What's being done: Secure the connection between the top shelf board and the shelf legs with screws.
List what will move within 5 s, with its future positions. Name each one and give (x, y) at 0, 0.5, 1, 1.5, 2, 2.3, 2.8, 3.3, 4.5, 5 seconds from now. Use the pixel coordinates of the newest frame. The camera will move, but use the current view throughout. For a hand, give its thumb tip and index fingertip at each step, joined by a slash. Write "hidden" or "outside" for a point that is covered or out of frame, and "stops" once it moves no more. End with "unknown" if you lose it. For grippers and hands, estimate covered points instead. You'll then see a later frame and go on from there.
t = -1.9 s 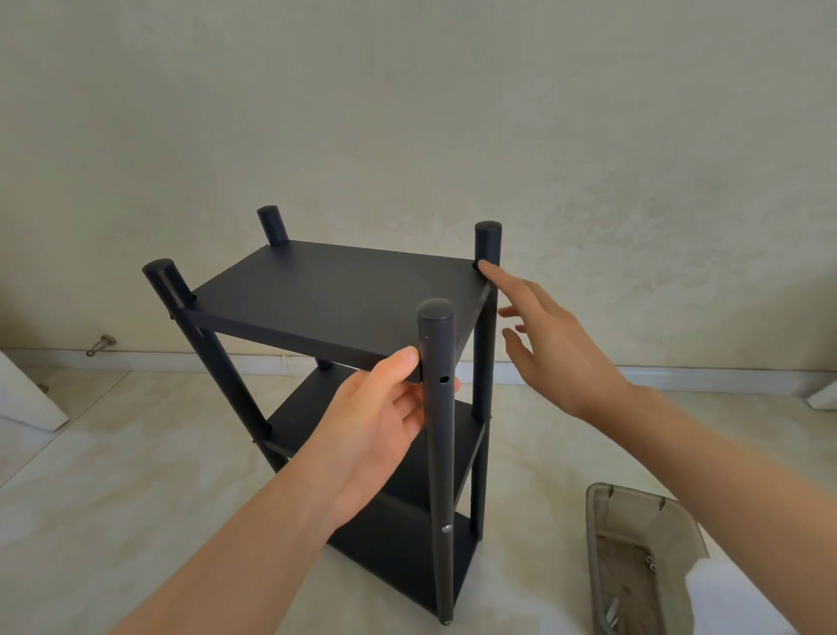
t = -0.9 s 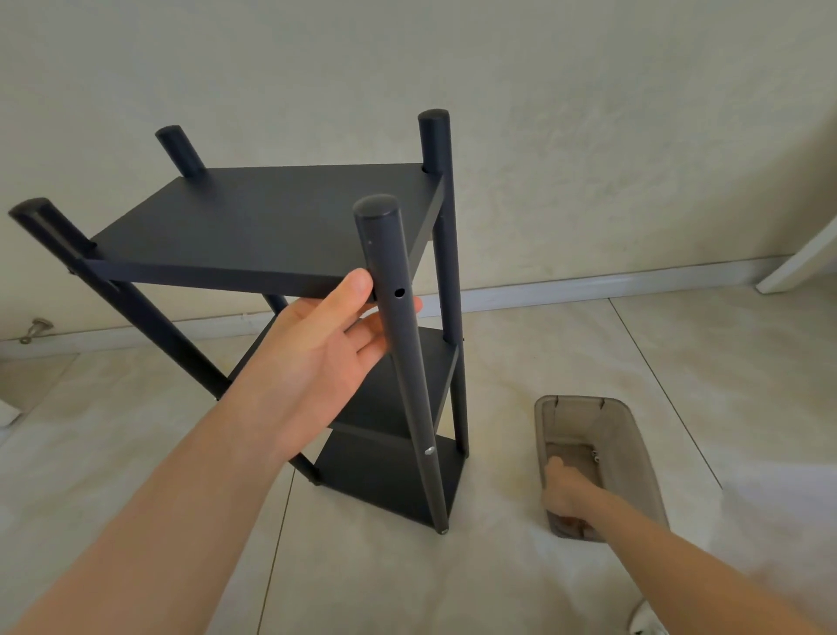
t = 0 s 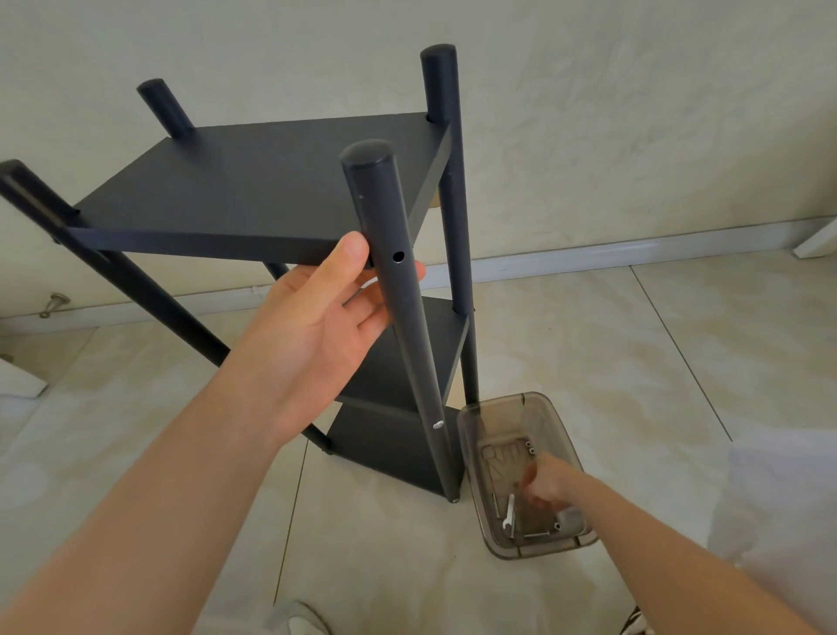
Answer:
black three-tier shelf rack: (347, 314) (365, 301) (362, 298) (345, 313) (318, 320) (305, 327) stops
silver bolt: hidden hidden hidden (479, 440) (483, 225) (403, 264) (405, 267) (411, 265) (401, 258) (396, 253)
left hand: (355, 236)/(392, 229) (359, 243)/(394, 224) (360, 238)/(395, 222) (355, 242)/(389, 225) (357, 233)/(389, 222) (367, 252)/(394, 253) (369, 251)/(397, 248) (367, 250)/(388, 248) (365, 245)/(389, 247) (363, 243)/(388, 245)
right hand: (533, 493)/(527, 495) (513, 527)/(522, 530) (514, 528)/(517, 521) (482, 433)/(484, 434) (497, 224)/(491, 228) (419, 287)/(416, 276) (426, 288)/(420, 277) (424, 285)/(428, 276) (395, 265)/(400, 249) (379, 262)/(391, 248)

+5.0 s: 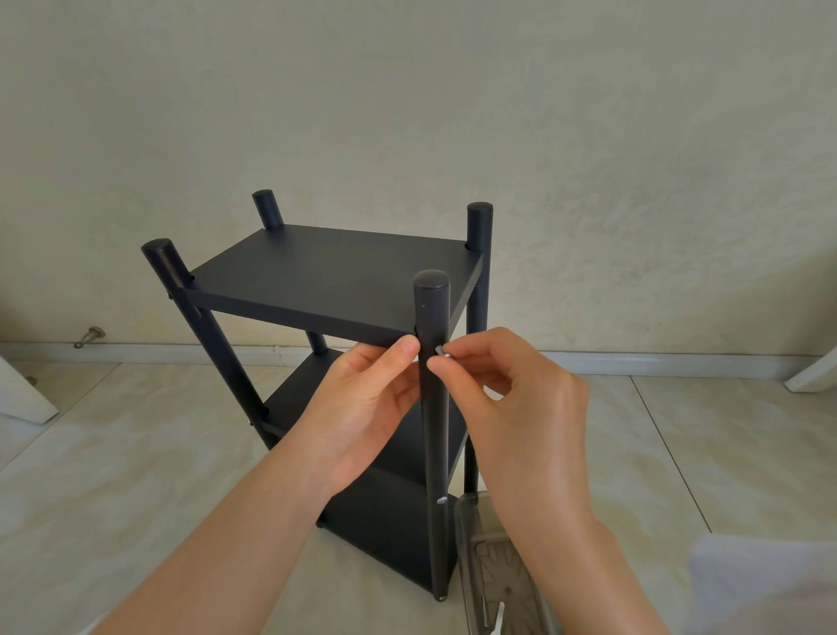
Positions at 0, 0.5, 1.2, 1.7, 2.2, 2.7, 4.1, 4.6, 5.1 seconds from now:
black three-tier shelf rack: (364, 393) (364, 392) (362, 395) (362, 395) (364, 393) (360, 393) (365, 389) (375, 389) (392, 372)
silver bolt: (441, 351) (443, 353) (444, 354) (442, 352) (442, 348) (438, 344) (442, 340) (441, 339) (449, 336)
left hand: (416, 339)/(435, 344) (418, 337)/(437, 344) (418, 340)/(443, 349) (422, 340)/(439, 345) (419, 337)/(439, 340) (423, 340)/(431, 335) (445, 338)/(439, 297) (440, 338)/(433, 307) (444, 326)/(430, 319)
right hand: (428, 356)/(436, 346) (434, 358)/(440, 352) (430, 353)/(446, 354) (448, 352)/(442, 352) (445, 345)/(444, 353) (435, 342)/(460, 292) (482, 342)/(453, 324) (512, 511)/(506, 517) (509, 577)/(503, 576)

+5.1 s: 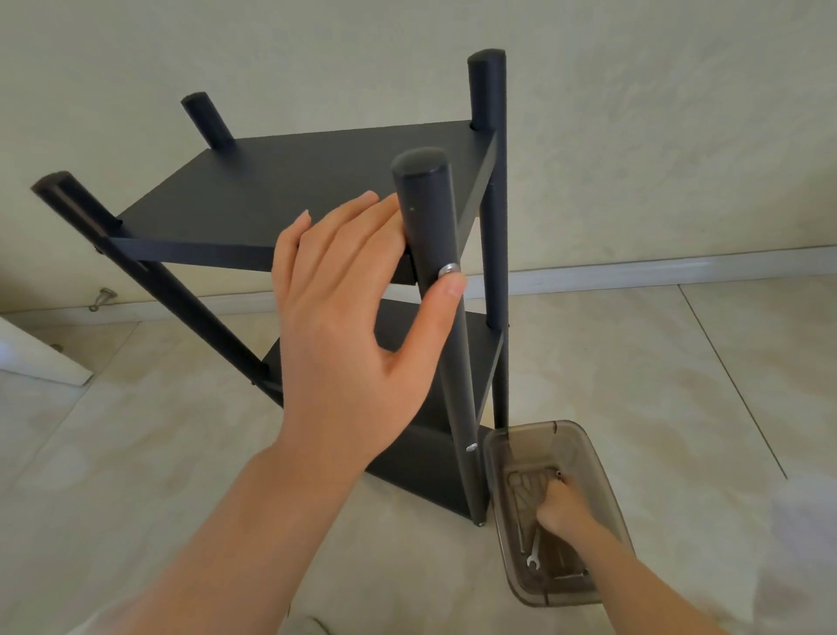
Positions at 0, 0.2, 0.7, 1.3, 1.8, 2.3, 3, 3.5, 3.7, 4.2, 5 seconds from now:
black three-tier shelf rack: (373, 327) (382, 318) (384, 314) (384, 320) (366, 327) (347, 354) (321, 360) (255, 366) (236, 367) (182, 440) (290, 444)
translucent gray plastic bin: (557, 511) (557, 511) (565, 506) (583, 499) (609, 481) (609, 481) (609, 481) (609, 481) (609, 481) hidden hidden
silver bolt: (449, 268) (449, 270) (449, 271) (448, 270) (450, 269) (462, 257) (466, 241) hidden hidden hidden hidden
small metal nut: hidden hidden hidden hidden (613, 426) (523, 319) hidden hidden hidden hidden hidden
left hand: (437, 254)/(421, 245) (437, 256)/(420, 248) (435, 258)/(421, 246) (439, 260)/(424, 245) (443, 262)/(428, 236) (460, 248)/(435, 204) (462, 240)/(439, 183) (266, 145)/(271, 114) (136, 129)/(172, 125) outside (89, 445)/(107, 431)
right hand: (544, 506)/(538, 505) (545, 504)/(542, 498) (558, 509)/(555, 500) (570, 471)/(570, 481) (595, 422)/(596, 431) (536, 310)/(518, 321) (482, 293)/(451, 327) (375, 224)/(360, 266) (301, 210)/(299, 252) (185, 280)/(186, 297) (214, 366)/(215, 386)

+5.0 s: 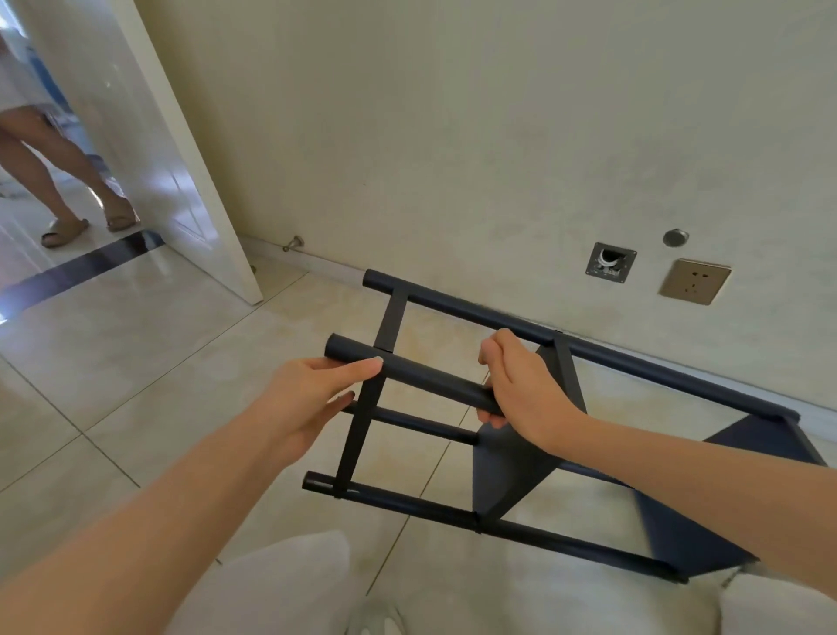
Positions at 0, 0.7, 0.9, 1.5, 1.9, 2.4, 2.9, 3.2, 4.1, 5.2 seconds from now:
black three-tier shelf rack: (530, 445) (581, 480) (587, 487) (584, 480) (582, 468) (564, 439) (559, 434) (565, 436) (563, 448) (558, 443)
silver bolt: hidden (423, 471) (429, 484) (430, 483) (429, 481) (431, 478) (428, 485) (425, 491) (421, 511) (421, 512)
left hand: (381, 370)/(369, 361) (429, 470)/(407, 476) (434, 483)/(416, 481) (434, 480)/(417, 478) (435, 479)/(414, 478) (439, 482)/(452, 412) (433, 479)/(439, 421) (440, 476)/(436, 433) (431, 504)/(432, 449) (427, 506)/(435, 449)
right hand: (481, 348)/(479, 365) (521, 435)/(520, 448) (522, 445)/(521, 460) (515, 449)/(513, 456) (479, 449)/(473, 453) (446, 462)/(443, 468) (432, 448)/(432, 458) (432, 456)/(434, 462) (425, 487)/(423, 493) (428, 493)/(422, 501)

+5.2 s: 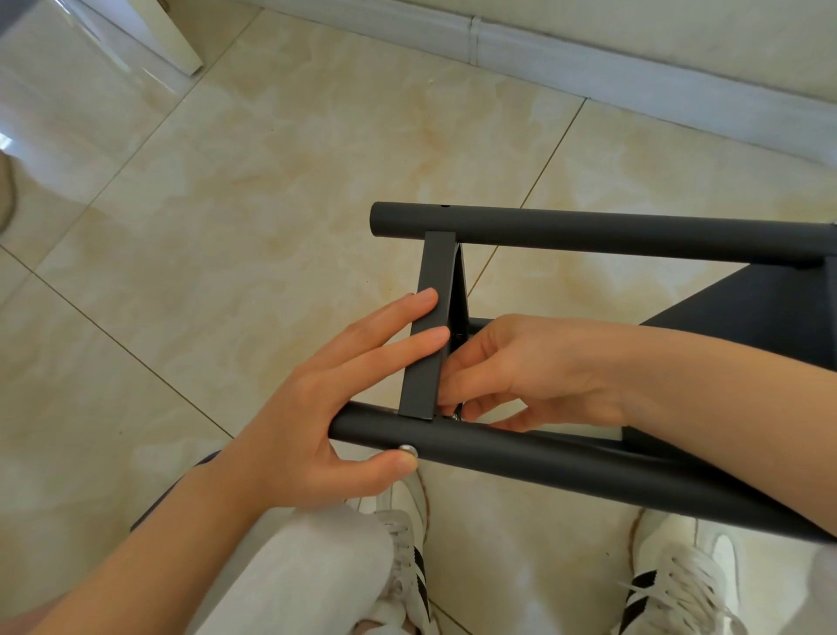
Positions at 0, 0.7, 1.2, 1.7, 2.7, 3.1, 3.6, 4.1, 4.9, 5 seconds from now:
right hand: (427, 403)/(417, 411) (417, 407)/(417, 416) (414, 408)/(416, 417) (413, 408)/(414, 420) (425, 409)/(422, 420) (426, 408)/(425, 421) stops

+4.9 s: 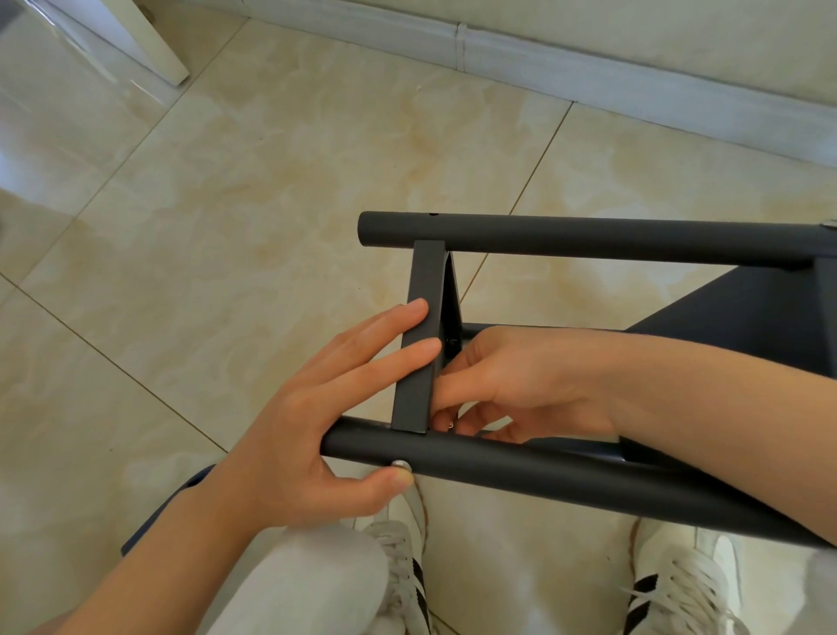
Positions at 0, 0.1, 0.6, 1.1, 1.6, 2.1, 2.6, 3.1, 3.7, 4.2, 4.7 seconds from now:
black three-tier shelf rack: (741, 334) (741, 331) (741, 334) (742, 332) (741, 332) (741, 331) (742, 334) (790, 367) (815, 373) outside hidden
silver bolt: (400, 465) (402, 465) (401, 464) (400, 465) (402, 465) (402, 464) (403, 461) hidden hidden outside hidden
left hand: (413, 452)/(430, 338) (414, 450)/(428, 338) (413, 450)/(432, 339) (415, 449)/(432, 336) (414, 452)/(434, 338) (412, 450)/(432, 337) (433, 473)/(409, 342) (431, 424)/(420, 326) (452, 389)/(434, 290) unknown
right hand: (408, 418)/(417, 432) (419, 420)/(423, 432) (409, 423)/(405, 433) (412, 422)/(409, 431) (414, 424)/(411, 431) (413, 421)/(421, 434) (418, 405)/(413, 430) (481, 416)/(459, 430) (486, 385)/(465, 393) (498, 23)/(444, 93) unknown

